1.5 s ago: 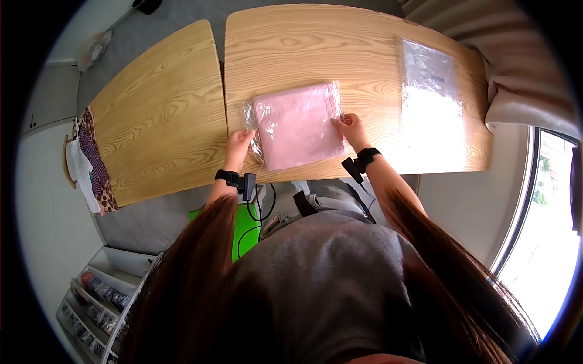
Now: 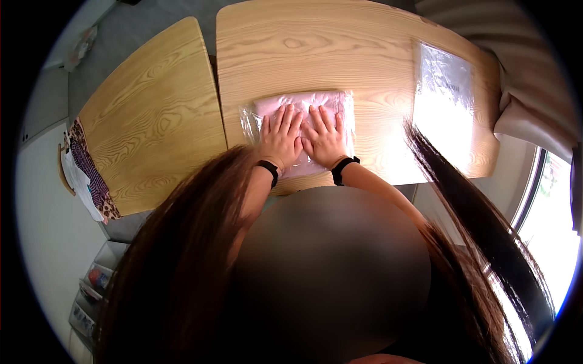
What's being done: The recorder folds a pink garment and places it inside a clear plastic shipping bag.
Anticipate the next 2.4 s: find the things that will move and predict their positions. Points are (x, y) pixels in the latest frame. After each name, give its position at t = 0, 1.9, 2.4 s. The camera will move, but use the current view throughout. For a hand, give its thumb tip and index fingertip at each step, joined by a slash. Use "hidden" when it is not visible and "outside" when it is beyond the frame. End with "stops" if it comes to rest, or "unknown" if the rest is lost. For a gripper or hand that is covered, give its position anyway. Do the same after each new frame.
pink garment in clear plastic bag: (301, 130) (301, 125) (359, 46)
left hand: (299, 137)/(301, 113) (235, 154)/(225, 141) (253, 153)/(225, 142)
right hand: (303, 140)/(302, 120) (289, 157)/(277, 141) (347, 72)/(337, 53)

